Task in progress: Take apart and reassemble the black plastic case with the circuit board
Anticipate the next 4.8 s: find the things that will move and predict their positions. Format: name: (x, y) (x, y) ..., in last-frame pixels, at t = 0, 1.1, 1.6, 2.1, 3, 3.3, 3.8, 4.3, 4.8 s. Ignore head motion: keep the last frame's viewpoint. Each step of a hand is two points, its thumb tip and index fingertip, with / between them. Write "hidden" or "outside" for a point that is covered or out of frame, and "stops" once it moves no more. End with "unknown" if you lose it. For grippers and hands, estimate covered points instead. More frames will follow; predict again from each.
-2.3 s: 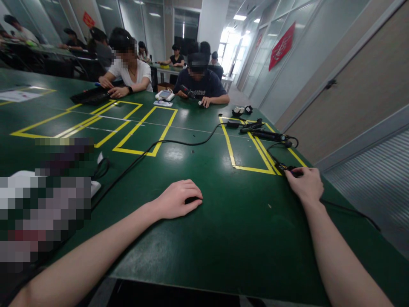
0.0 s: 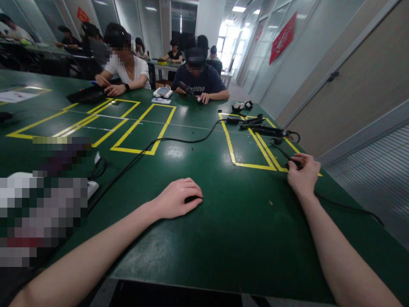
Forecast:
black plastic case top half: hidden hidden hidden (280, 165) (203, 185) (207, 178) stops
black plastic case bottom half: hidden hidden hidden (272, 170) (207, 208) stops
circuit board with black power cord: hidden hidden hidden (279, 169) (212, 200) (210, 195) (207, 190) stops
left hand: (201, 200)/(203, 202) (201, 200)/(203, 202) (201, 201)/(203, 203) (201, 201)/(202, 203) (200, 202)/(200, 197) (202, 206)/(202, 191) (204, 214)/(205, 185) (194, 190)/(197, 186) (194, 190)/(199, 186)

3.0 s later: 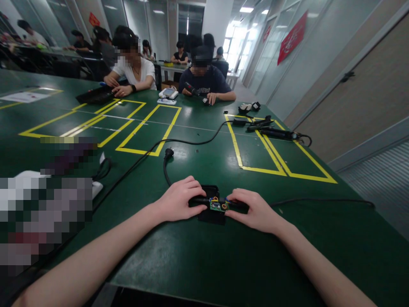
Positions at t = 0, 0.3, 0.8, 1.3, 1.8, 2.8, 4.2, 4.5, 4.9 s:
black plastic case top half: (209, 190) (213, 182) stops
circuit board with black power cord: (217, 205) (215, 199) (212, 194) (212, 194) (210, 193) (211, 204) stops
left hand: (204, 206)/(204, 200) (206, 210)/(207, 195) (208, 218)/(209, 188) (199, 193)/(201, 189) (198, 193)/(203, 189) (200, 188)/(183, 199) (200, 192)/(187, 202) stops
right hand: (224, 211)/(227, 206) (221, 206)/(222, 204) (215, 200)/(218, 196) (214, 206)/(212, 184) (217, 199)/(214, 192) (226, 195)/(230, 206) (222, 194)/(233, 206) (221, 196)/(227, 206) (221, 195)/(226, 203)

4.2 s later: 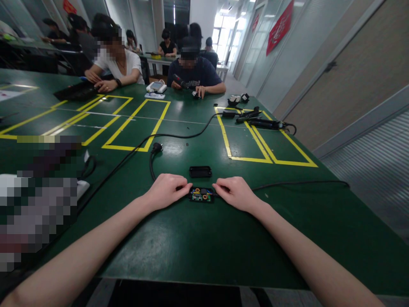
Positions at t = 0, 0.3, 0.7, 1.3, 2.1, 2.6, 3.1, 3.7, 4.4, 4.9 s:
black plastic case top half: (201, 171) (201, 171) (201, 171) (202, 174) (200, 182) (201, 182) (200, 188) (202, 189) stops
left hand: (190, 185)/(178, 195) (192, 185)/(179, 195) (192, 184)/(180, 195) (198, 204)/(197, 179) (198, 203)/(195, 190) (196, 201)/(191, 181) (196, 200)/(191, 186) (198, 198)/(202, 183) (200, 195)/(204, 184) (202, 194)/(205, 186)
right hand: (213, 185)/(223, 196) (212, 187)/(218, 196) (212, 186)/(217, 194) (213, 180)/(207, 177) (211, 188)/(205, 182) (212, 184)/(210, 180) (210, 195)/(209, 189) (207, 196)/(207, 191) (204, 196)/(205, 190) (203, 198)/(203, 188)

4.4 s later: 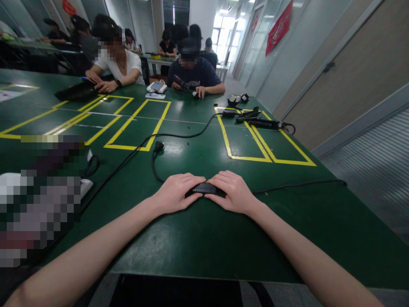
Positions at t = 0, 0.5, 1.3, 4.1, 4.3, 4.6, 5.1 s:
black plastic case top half: (205, 186) (207, 187) (200, 182) (296, 162) (295, 163) (294, 160) hidden
black plastic case bottom half: (205, 192) (207, 192) (201, 188) (289, 171) (288, 171) (286, 165) hidden
right hand: (205, 195)/(206, 188) (204, 196)/(204, 186) (206, 188)/(200, 181) (303, 165)/(301, 164) (299, 165)/(299, 163) (286, 165)/(295, 160) (284, 164)/(288, 164)

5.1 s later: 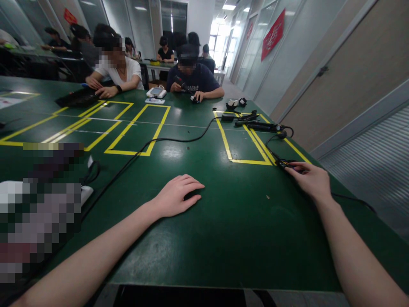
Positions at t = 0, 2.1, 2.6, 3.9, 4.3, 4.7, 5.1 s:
black plastic case top half: hidden hidden (205, 192) hidden (198, 184) stops
black plastic case bottom half: hidden (270, 167) (213, 212) (202, 217) stops
circuit board with black power cord: (286, 165) (279, 164) (214, 198) (205, 198) stops
left hand: (201, 197)/(205, 190) (199, 196)/(203, 195) (207, 207)/(208, 189) (199, 200)/(201, 197) (200, 200)/(199, 193) (201, 203)/(201, 196) (200, 205)/(199, 197)
right hand: (284, 166)/(288, 166) (276, 167)/(277, 165) (215, 202)/(207, 192) (208, 204)/(206, 198) (206, 203)/(204, 194) (207, 205)/(201, 193) (212, 196)/(208, 195)

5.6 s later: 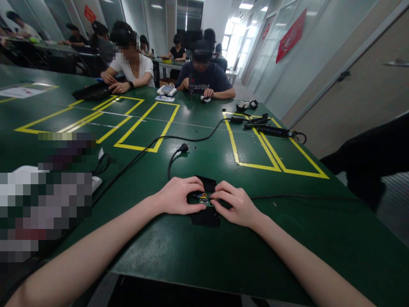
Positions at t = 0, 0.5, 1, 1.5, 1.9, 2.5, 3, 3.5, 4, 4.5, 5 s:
black plastic case bottom half: (205, 218) (205, 218) (205, 218) (205, 218) (205, 218) (205, 218) (205, 218) (205, 218) (210, 192) stops
circuit board with black power cord: (205, 200) (207, 197) (207, 191) (207, 189) (208, 189) (207, 186) (210, 183) (211, 195) (210, 188) stops
left hand: (205, 207)/(204, 196) (204, 203)/(205, 194) (199, 188)/(203, 188) (202, 193)/(205, 185) (201, 196)/(206, 183) (197, 188)/(199, 182) (196, 179)/(195, 182) (199, 187)/(193, 193) (196, 188)/(193, 188) (196, 187)/(195, 186) (196, 186)/(197, 187)
right hand: (213, 200)/(211, 200) (208, 206)/(206, 197) (214, 197)/(209, 188) (214, 194)/(209, 183) (215, 195)/(210, 181) (225, 189)/(224, 189) (228, 183)/(230, 191) (226, 187)/(234, 199) (225, 189)/(228, 195) (225, 187)/(220, 191) (224, 187)/(219, 190)

